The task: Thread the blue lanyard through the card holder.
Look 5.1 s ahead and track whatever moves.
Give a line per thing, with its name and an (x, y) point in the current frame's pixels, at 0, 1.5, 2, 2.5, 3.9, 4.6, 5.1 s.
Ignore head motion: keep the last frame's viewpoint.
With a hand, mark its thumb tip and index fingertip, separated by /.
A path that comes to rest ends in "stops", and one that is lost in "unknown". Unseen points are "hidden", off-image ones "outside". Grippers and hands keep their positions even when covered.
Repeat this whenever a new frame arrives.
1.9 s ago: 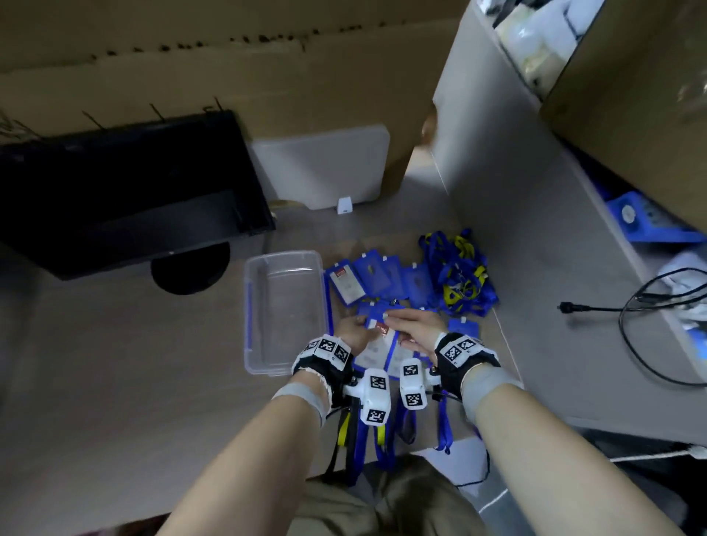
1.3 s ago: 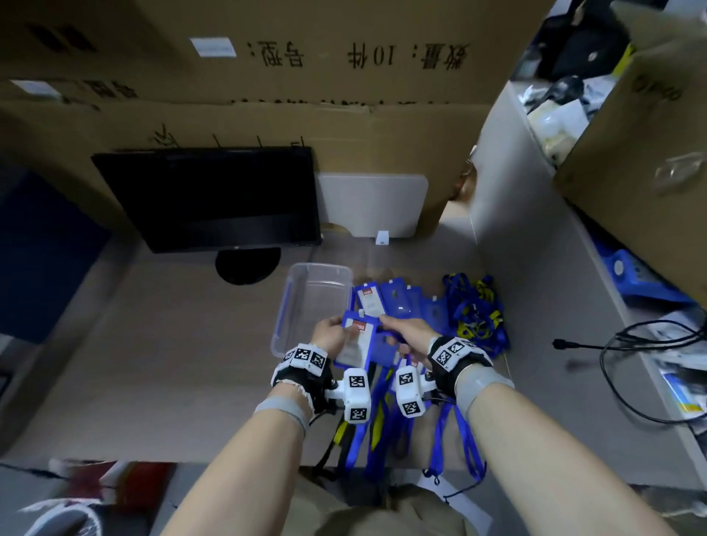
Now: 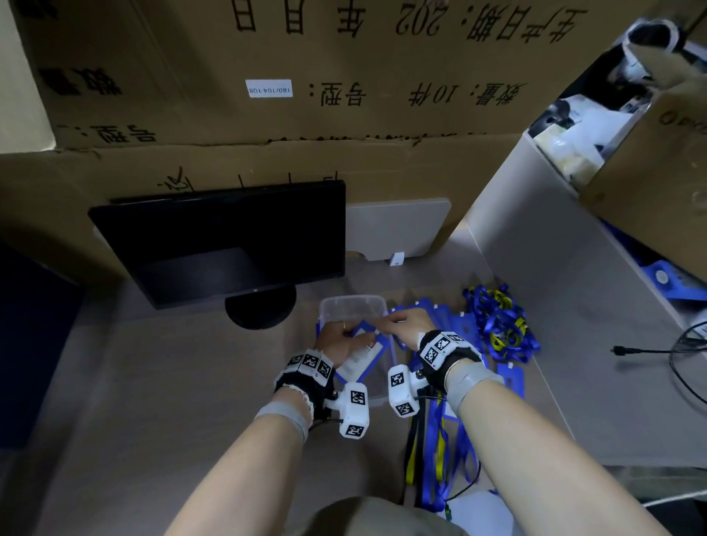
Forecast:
blue card holder with white card: (362, 356) (335, 373) (415, 375) (456, 366) (462, 341) (483, 347) (488, 341)
blue lanyard with white clip: (370, 329) (356, 356) stops
yellow lanyard: hidden hidden hidden hidden (507, 326) (532, 319) (517, 330)
left hand: (374, 335)/(368, 333) (329, 358)/(337, 348) (430, 358)/(415, 368) (457, 351)/(453, 356) (466, 325)/(461, 331) (480, 333)/(483, 318) (516, 331)/(478, 314)
right hand: (378, 319)/(381, 324) (379, 342)/(368, 323) (465, 366)/(461, 364) (492, 362)/(481, 354) (511, 315)/(505, 311) (545, 316)/(534, 310) (536, 324)/(532, 327)

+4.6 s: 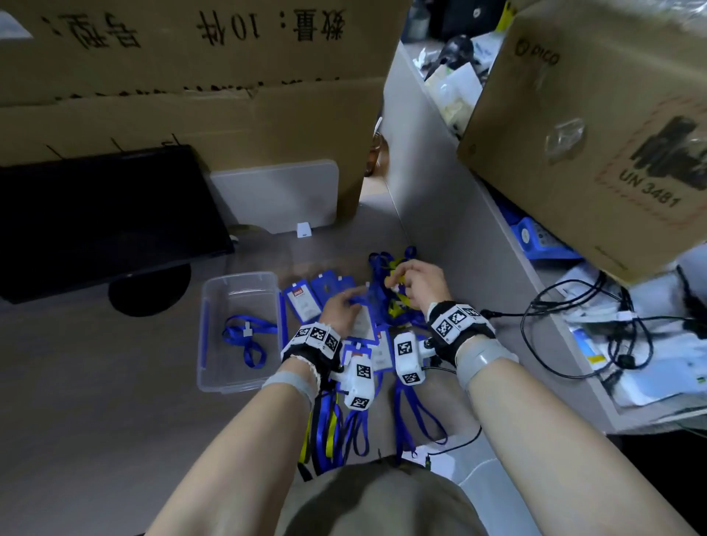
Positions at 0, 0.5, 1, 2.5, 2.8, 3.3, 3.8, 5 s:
blue card holder with white card: (360, 320) (362, 315) (349, 310) (308, 311) (309, 308) (338, 280) (317, 286) (309, 293)
yellow lanyard: (398, 290) (382, 302) (378, 284) (338, 324) (336, 319) (355, 299) (349, 299) (357, 298)
bunch of blue and yellow lanyards: (395, 276) (395, 276) (395, 276) (404, 289) (404, 288) (407, 281) stops
left hand: (355, 307)/(363, 290) (385, 302)/(357, 285) (348, 291)/(347, 301) (293, 299)/(295, 303) (295, 295)/(298, 300) (322, 266)/(324, 271) (301, 272)/(299, 280) (296, 285)/(293, 292)
right hand: (413, 285)/(397, 279) (396, 295)/(386, 299) (412, 283)/(403, 276) (375, 342)/(379, 313) (379, 323)/(389, 309) (398, 296)/(401, 289) (411, 291)/(433, 269) (427, 285)/(425, 275)

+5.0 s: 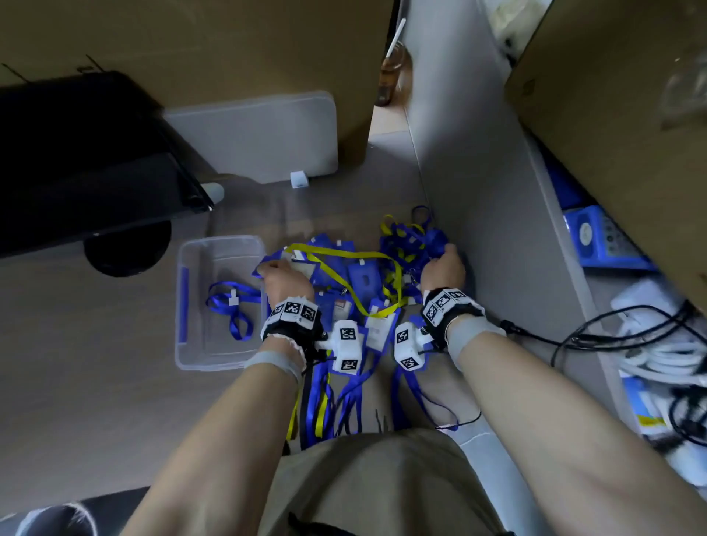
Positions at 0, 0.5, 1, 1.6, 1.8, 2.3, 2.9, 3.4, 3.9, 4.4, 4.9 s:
blue card holder with white card: (296, 269) (299, 278) (244, 331) (172, 401) (143, 436) (108, 450) outside outside outside outside outside
yellow lanyard: (353, 276) (337, 283) (345, 309) (275, 352) (258, 364) (220, 395) outside outside outside outside outside
left hand: (279, 261)/(277, 266) (280, 267)/(285, 271) (219, 321)/(220, 311) (150, 395)/(162, 391) (118, 437)/(127, 428) (77, 466)/(61, 427) outside outside outside outside outside
right hand: (440, 265)/(439, 251) (361, 279)/(367, 256) (247, 317)/(246, 313) (155, 372)/(152, 368) (139, 403)/(127, 398) (86, 427)/(73, 426) outside outside outside outside outside

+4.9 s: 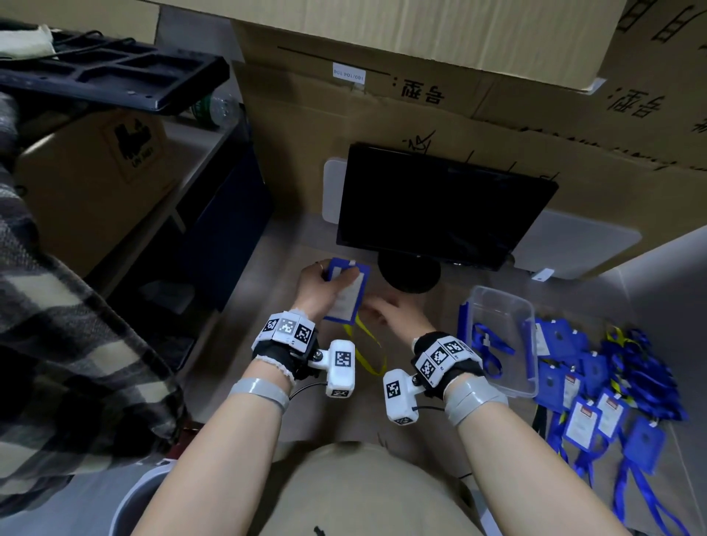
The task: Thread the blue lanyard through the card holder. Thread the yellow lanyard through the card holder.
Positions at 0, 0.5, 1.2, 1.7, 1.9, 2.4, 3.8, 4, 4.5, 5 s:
blue card holder with white card: (346, 291) (354, 287) (325, 300) stops
yellow lanyard: (367, 343) (325, 347) (287, 357) (287, 370) (293, 360) (288, 377) stops
blue card holder with white card: (581, 423) (581, 423) (581, 423) (581, 423) (581, 423) (581, 423) (542, 384) (526, 377) (519, 373) (529, 375)
blue lanyard with white clip: hidden hidden hidden hidden hidden hidden (532, 426) (516, 419) (506, 415) (491, 382)
left hand: (354, 270)/(350, 272) (326, 309)/(327, 325) (276, 378)/(280, 373) (271, 423)/(266, 399) (296, 399)/(283, 384) (459, 360)/(465, 358) (561, 367)/(554, 359) (550, 362)/(536, 352) (530, 349)/(525, 341) (532, 347)/(528, 340)
right hand: (364, 299)/(361, 307) (357, 308)/(357, 315) (326, 312)/(320, 319) (325, 335)/(341, 326) (341, 343)/(355, 326) (507, 359)/(500, 365) (573, 390)/(592, 385) (555, 383)/(558, 354) (546, 380)/(542, 355) (553, 370)/(547, 356)

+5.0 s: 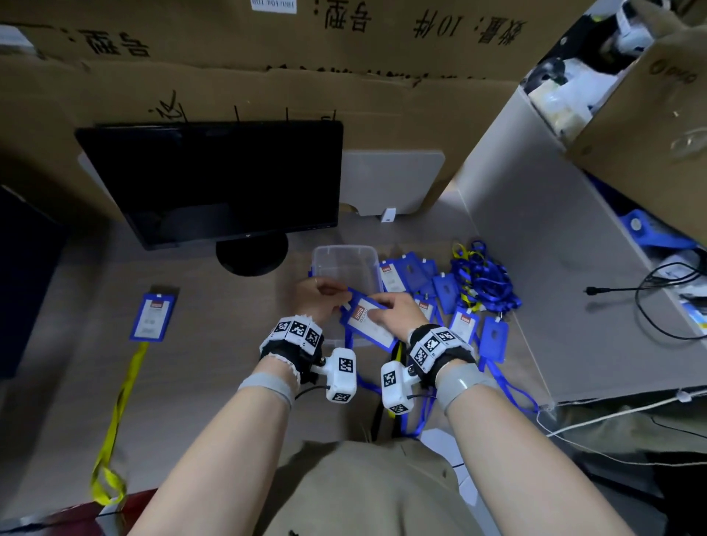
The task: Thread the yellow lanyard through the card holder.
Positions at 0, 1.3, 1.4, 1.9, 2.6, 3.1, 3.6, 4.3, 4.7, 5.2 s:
blue card holder with white card: (371, 320) (369, 323) (372, 316) (393, 338) (394, 338) (411, 334) (438, 330) (447, 323) (442, 321) (430, 328)
blue lanyard with white clip: (350, 337) (335, 286) (329, 282) (356, 305) stops
blue lanyard with metal clip: hidden hidden hidden hidden hidden hidden hidden hidden (487, 313) (466, 290)
plain blue card holder with lanyard: (493, 338) (493, 338) (493, 338) (493, 338) (493, 338) (493, 338) (497, 329) hidden hidden (446, 329)
left hand: (347, 298)/(345, 291) (319, 228)/(325, 232) (320, 219)/(327, 222) (386, 258)/(387, 266) (348, 268)/(356, 277) (418, 308)/(414, 311) (451, 303)/(448, 306) (456, 297)/(454, 302) (458, 299)/(450, 297) (455, 300)/(451, 307)
right hand: (370, 313)/(363, 301) (370, 312)/(377, 280) (373, 306)/(378, 278) (392, 326)/(398, 311) (396, 326)/(400, 312) (420, 326)/(424, 324) (490, 334)/(498, 333) (501, 307)/(498, 306) (482, 302)/(478, 296) (456, 297)/(465, 292)

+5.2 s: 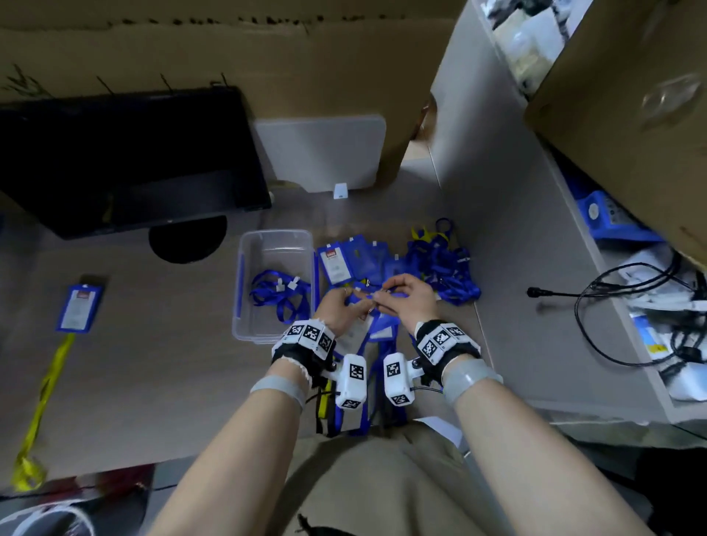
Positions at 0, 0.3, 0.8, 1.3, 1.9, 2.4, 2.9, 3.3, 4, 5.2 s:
blue card holder with white card: (353, 326) (333, 341) (319, 340) (331, 325) (308, 281) (324, 271) (350, 294) (390, 313) (361, 320) (335, 335)
blue lanyard with metal clip: (387, 287) (369, 301) (368, 306) (379, 299) (364, 271) (400, 251) (401, 284) (427, 306) (412, 312) (359, 315)
left hand: (373, 299)/(368, 307) (359, 320)/(356, 324) (332, 305)/(332, 312) (321, 286)/(324, 288) (283, 246)/(286, 246) (299, 239)/(299, 239) (337, 254)/(337, 259) (409, 276)/(407, 280) (378, 291)/(366, 288) (342, 309)/(341, 307)
right hand: (375, 296)/(385, 290) (357, 304)/(372, 300) (394, 322)/(389, 313) (407, 324)/(416, 323) (416, 293)/(418, 305) (490, 250)/(447, 274) (468, 287)/(465, 283) (414, 284)/(409, 274) (399, 279)/(395, 277) (354, 303)/(354, 297)

